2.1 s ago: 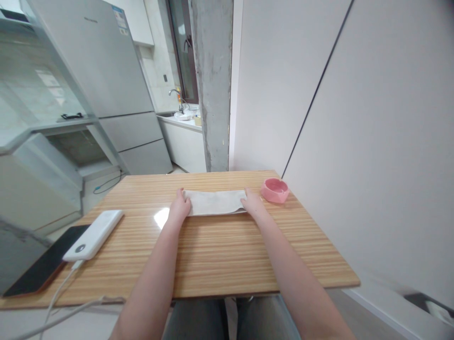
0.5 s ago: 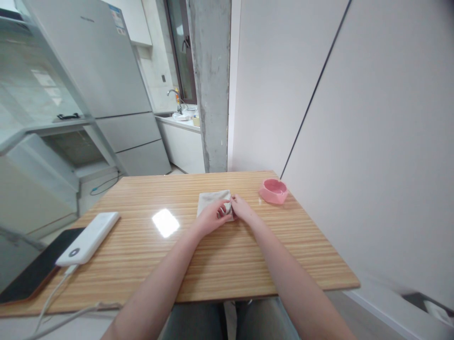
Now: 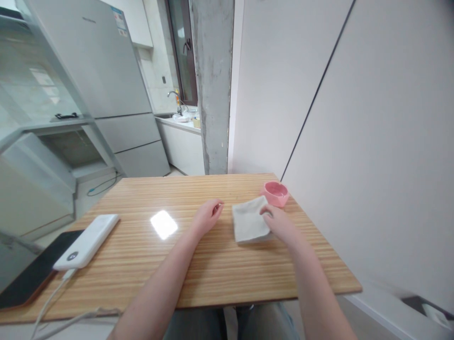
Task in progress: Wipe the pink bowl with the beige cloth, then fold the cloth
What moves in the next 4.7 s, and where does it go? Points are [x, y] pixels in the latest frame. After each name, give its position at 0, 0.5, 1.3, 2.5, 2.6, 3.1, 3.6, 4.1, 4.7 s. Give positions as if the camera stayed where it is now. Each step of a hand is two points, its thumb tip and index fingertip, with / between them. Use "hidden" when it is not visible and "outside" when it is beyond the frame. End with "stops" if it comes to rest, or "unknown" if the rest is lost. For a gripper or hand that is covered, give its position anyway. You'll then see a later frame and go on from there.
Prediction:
beige cloth: [250, 220] [310, 240] [305, 242] stops
pink bowl: [275, 195] [275, 195] [275, 195] [275, 195] [275, 195] [275, 193] [268, 190] [218, 196] [150, 196]
left hand: [224, 207]/[226, 207] [225, 214]/[226, 218] [221, 221]/[225, 218] [221, 221]/[224, 218] [221, 221]/[224, 218] [227, 218]/[227, 218] [226, 217]/[228, 216] [216, 210]/[217, 209] [161, 202]/[156, 202]
right hand: [267, 216]/[259, 215] [273, 224]/[268, 222] [220, 218]/[209, 211] [220, 218]/[209, 211] [220, 218]/[209, 211] [267, 193]/[271, 188] [261, 195]/[262, 193] [219, 212]/[216, 212] [224, 206]/[218, 194]

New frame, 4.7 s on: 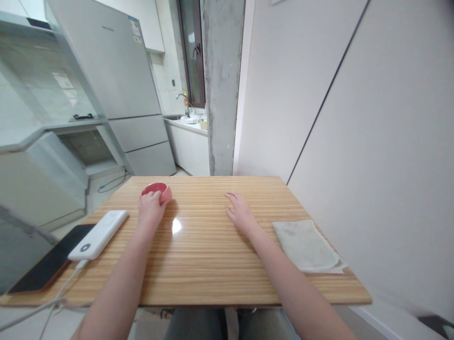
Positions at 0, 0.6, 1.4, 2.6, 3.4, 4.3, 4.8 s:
beige cloth: [306, 246] [306, 246] [241, 243] hidden [128, 243] stops
pink bowl: [157, 194] [154, 199] [154, 200] [154, 200] [154, 200] [154, 200] [151, 202]
left hand: [167, 200]/[162, 200] [165, 204]/[160, 202] [227, 232]/[218, 212] unknown
right hand: [228, 207]/[223, 195] [232, 207]/[227, 202] [249, 226]/[247, 210] [228, 226]/[222, 221] [224, 215]/[215, 208] [223, 213]/[215, 206] [225, 210]/[218, 200]

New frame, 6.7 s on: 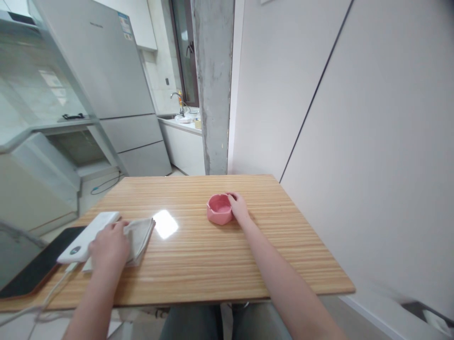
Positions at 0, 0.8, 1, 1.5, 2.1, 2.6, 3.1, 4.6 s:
beige cloth: [132, 241] [202, 233] [214, 213] [219, 202] [222, 200] [218, 196] [219, 197] [223, 200]
pink bowl: [221, 209] [221, 204] [219, 206] [215, 211] [215, 200] [209, 195] [208, 193] [214, 193]
left hand: [122, 232]/[129, 223] [205, 222]/[198, 220] [213, 192]/[207, 192] [214, 203]/[215, 199] [210, 195]/[210, 192] [208, 193]/[204, 190] [209, 193]/[198, 185] [216, 197]/[202, 186]
right hand: [228, 195]/[225, 194] [226, 193]/[221, 184] [219, 208]/[215, 201] [219, 212]/[218, 213] [214, 214]/[214, 209] [216, 205]/[215, 207] [217, 207]/[215, 209] [215, 208]/[211, 205]

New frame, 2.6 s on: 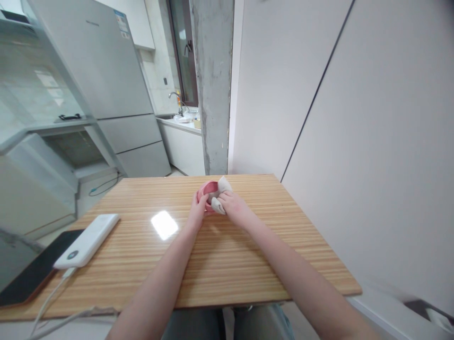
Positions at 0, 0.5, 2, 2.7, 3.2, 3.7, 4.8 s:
left hand: [209, 194]/[206, 191] [210, 194]/[199, 186] [218, 198]/[204, 187] [211, 196]/[201, 184] stops

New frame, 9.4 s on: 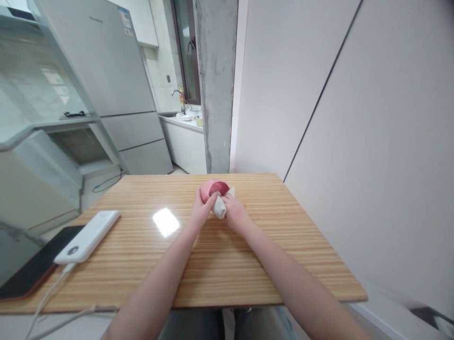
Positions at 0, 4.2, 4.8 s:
beige cloth: [222, 203] [226, 191] [225, 193]
left hand: [216, 193]/[207, 186] [210, 188]/[218, 185] [209, 189]/[216, 185]
right hand: [219, 208]/[214, 205] [226, 200]/[224, 188] [224, 202]/[221, 191]

